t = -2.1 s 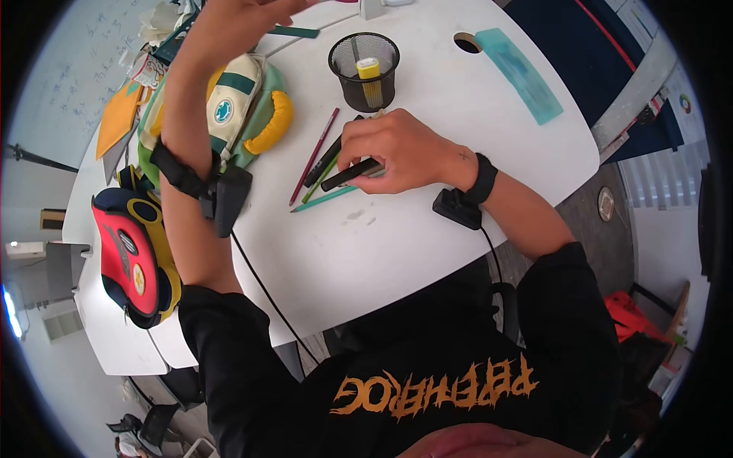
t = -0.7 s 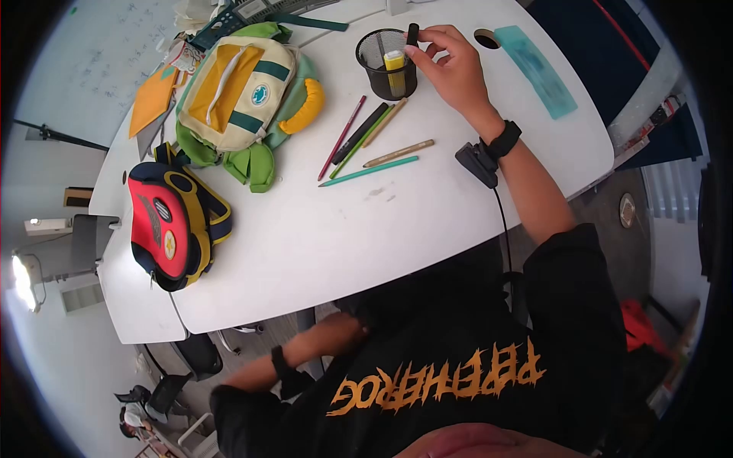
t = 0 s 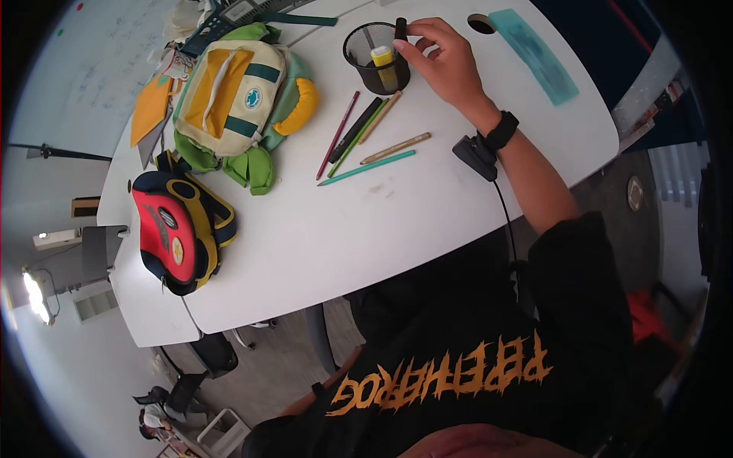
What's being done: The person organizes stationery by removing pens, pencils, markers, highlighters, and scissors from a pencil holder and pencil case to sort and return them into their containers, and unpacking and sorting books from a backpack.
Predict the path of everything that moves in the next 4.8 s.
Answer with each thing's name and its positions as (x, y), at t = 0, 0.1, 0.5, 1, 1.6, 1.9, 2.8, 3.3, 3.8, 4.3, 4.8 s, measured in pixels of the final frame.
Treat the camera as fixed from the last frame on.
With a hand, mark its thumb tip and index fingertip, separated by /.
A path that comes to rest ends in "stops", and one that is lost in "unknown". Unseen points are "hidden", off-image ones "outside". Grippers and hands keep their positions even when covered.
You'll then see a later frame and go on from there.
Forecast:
left hand: (368, 360)/(371, 349) (370, 355)/(374, 345) (356, 334)/(359, 327) unknown
right hand: (397, 47)/(401, 34) (396, 48)/(401, 34) (470, 64)/(481, 25) (437, 291)/(428, 280) (428, 285)/(417, 275) (431, 284)/(419, 274) (448, 291)/(442, 279) (409, 156)/(404, 137) (443, 275)/(439, 263) (490, 297)/(490, 294) (508, 325)/(502, 317)

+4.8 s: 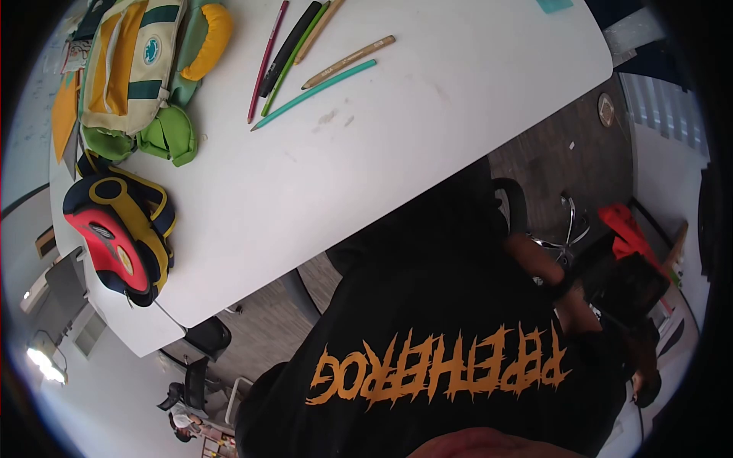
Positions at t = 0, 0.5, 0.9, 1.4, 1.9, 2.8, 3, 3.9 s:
wooden pencil with printing: (349, 61) (349, 61) (349, 61) (349, 61) (349, 61) (352, 64) (361, 68) outside
right hand: (505, 253)/(497, 244) (496, 230)/(481, 221) (494, 229)/(477, 214) (504, 241)/(494, 232) (499, 227)/(487, 218) (386, 65)/(377, 48) (394, 61)/(386, 50) outside

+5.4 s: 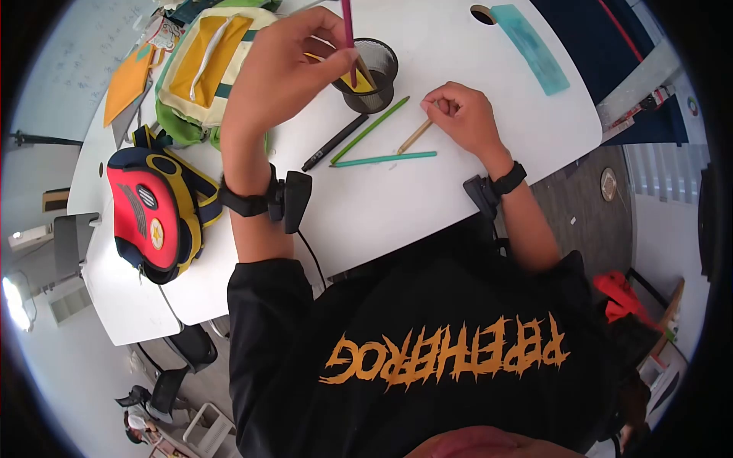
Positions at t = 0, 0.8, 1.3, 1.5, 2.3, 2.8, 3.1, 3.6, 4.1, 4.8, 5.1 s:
plain wooden pencil: (420, 131) (416, 131) (411, 129) (411, 129) (411, 129) (434, 120) (443, 119) (535, 84) (511, 65) (423, 47) (391, 71)
magenta pencil: (349, 34) (378, 56) (397, 71) stops
teal pencil: (385, 158) (385, 158) (385, 158) (385, 158) (385, 158) (385, 158) (385, 158) (437, 153) (341, 56) (331, 66) (348, 84)
left hand: (351, 54)/(347, 43) (420, 99)/(411, 93) (384, 22)/(383, 34) (373, 15)/(372, 27) (384, 24)/(386, 35) (414, 153)/(412, 136) (408, 158)/(411, 145) (412, 157)/(422, 144) (300, 56)/(292, 34) (332, 76)/(327, 59) (333, 88)/(324, 74)
right hand: (425, 108)/(428, 106) (425, 102)/(428, 101) (370, 195)/(374, 169) (319, 248)/(312, 200) (325, 231)/(334, 211) (440, 127)/(432, 115) (443, 124)/(442, 117) (541, 89)/(523, 73) (524, 83)/(500, 75) (436, 51)/(437, 41) (421, 51)/(416, 40)

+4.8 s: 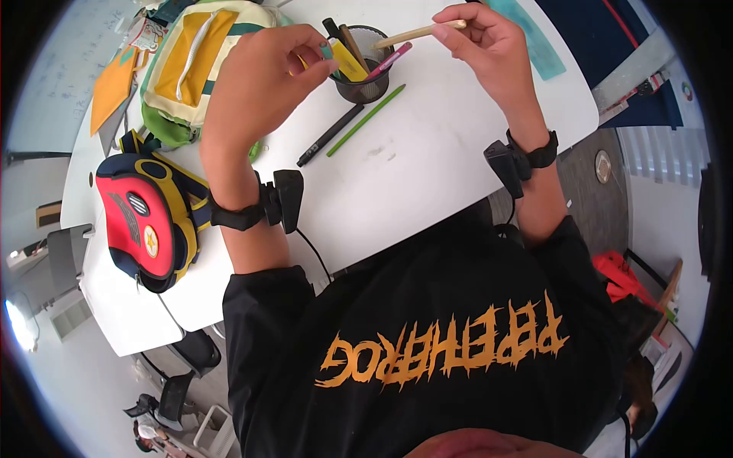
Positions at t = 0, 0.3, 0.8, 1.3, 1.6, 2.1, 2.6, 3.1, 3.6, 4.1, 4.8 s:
black-capped grey marker: (336, 34) (336, 34) (336, 34) (336, 34) (336, 34) (336, 34) (336, 34) (336, 34) (336, 34) (336, 34) outside
black mesh pencil holder: (362, 65) (362, 65) (362, 65) (362, 65) (362, 65) (362, 65) (362, 65) (362, 65) (388, 71) (423, 60) outside
plain wooden pencil: (420, 32) (387, 58) (387, 58) (387, 58) (387, 58) (387, 58) hidden hidden hidden hidden hidden
teal pencil: (328, 53) (346, 71) (392, 67) (392, 67) (392, 67) (392, 67) (392, 67) (392, 67) (392, 67) (392, 67) outside
green pencil: (365, 119) (365, 119) (368, 125) (393, 99) (398, 95) (412, 90) (427, 19) (383, 58) (383, 58) (383, 58) outside
black pen: (330, 134) (330, 134) (337, 127) (286, 102) (286, 24) (354, 52) (347, 59) (339, 62) (373, 75) (397, 76) outside
left hand: (327, 64)/(321, 47) (327, 77)/(318, 62) (340, 116)/(322, 105) (295, 83)/(284, 71) (271, 8)/outside (353, 60)/(351, 45) (347, 66)/(344, 54) (337, 67)/(339, 56) (377, 86)/(377, 74) (401, 99)/(392, 60) (391, 100)/(381, 74)
right hand: (435, 36)/(435, 25) (420, 35)/(414, 24) (407, 107)/(403, 94) (438, 101)/(442, 95) (439, 93)/(443, 87) (450, 87)/(451, 83) (485, 9)/outside (432, 61)/(429, 38) (379, 107)/(397, 54) (406, 92)/(440, 51) (446, 2)/outside

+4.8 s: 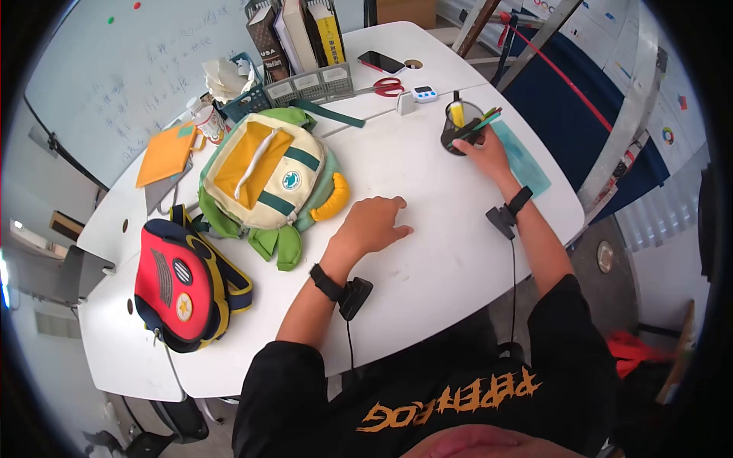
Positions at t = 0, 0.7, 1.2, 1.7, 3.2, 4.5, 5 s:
black-capped grey marker: (456, 98) (458, 67) (458, 67) hidden hidden hidden hidden
black mesh pencil holder: (463, 128) (463, 101) stops
teal pencil: (487, 121) (484, 83) (484, 83) (484, 83) hidden hidden hidden
translucent teal pencil case: (522, 160) (522, 160) (484, 163) (374, 236) (385, 234) (374, 226) (353, 219)
bunch of gel pens: hidden hidden hidden hidden (391, 224) (393, 231) (407, 220)
blue-handled scissors: hidden hidden hidden hidden (382, 237) (373, 224) (384, 210)
left hand: (408, 232)/(401, 210) (392, 245)/(394, 231) (359, 241)/(360, 235) (376, 245)/(362, 216) (373, 256)/(340, 221) (367, 249)/(328, 213) (352, 238)/(308, 216)
right hand: (453, 143)/(473, 123) (487, 119)/(504, 100) (475, 157)/(474, 128) (373, 229)/(365, 200) (414, 184)/(407, 178) (401, 232)/(395, 217) (412, 214)/(399, 210)

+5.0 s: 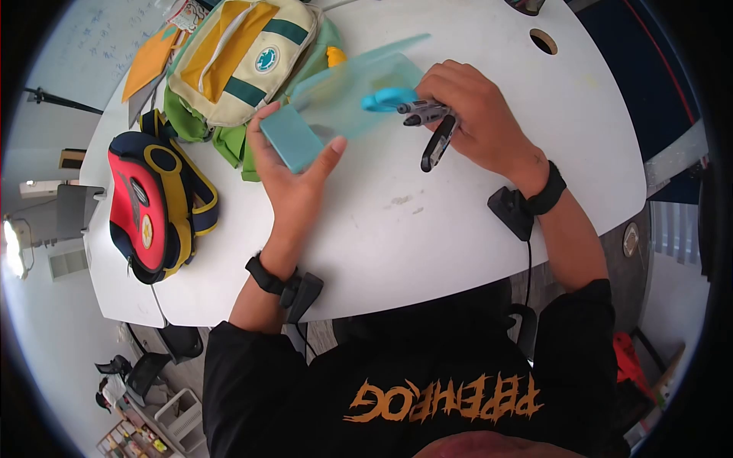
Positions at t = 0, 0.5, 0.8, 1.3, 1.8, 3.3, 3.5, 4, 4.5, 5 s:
translucent teal pencil case: (341, 111) (331, 98) (333, 97) (333, 96) (335, 91) (435, 55) stops
bunch of gel pens: (434, 124) (403, 161) (395, 141) (397, 145) (401, 144) (411, 157) (410, 158) (397, 150) (409, 129) (452, 59)
blue-handled scissors: (397, 102) (377, 164) (381, 163) (377, 163) (377, 163) (377, 163) (363, 185) (371, 178) (361, 181) (365, 170)
left hand: (342, 141)/(277, 106) (319, 128)/(263, 110) (312, 125)/(265, 109) (311, 125)/(266, 110) (302, 123)/(266, 109) (381, 186)/(388, 143) (380, 185)/(386, 146) (370, 172)/(375, 142) (371, 168)/(363, 139) (374, 169)/(367, 145)
right hand: (443, 117)/(422, 105) (420, 148)/(404, 139) (414, 148)/(400, 124) (420, 159)/(416, 129) (415, 148)/(420, 116) (515, 30)/(520, 8) (452, 102)/(445, 79) (416, 158)/(412, 139) (435, 123)/(423, 110) (477, 67)/(464, 48)

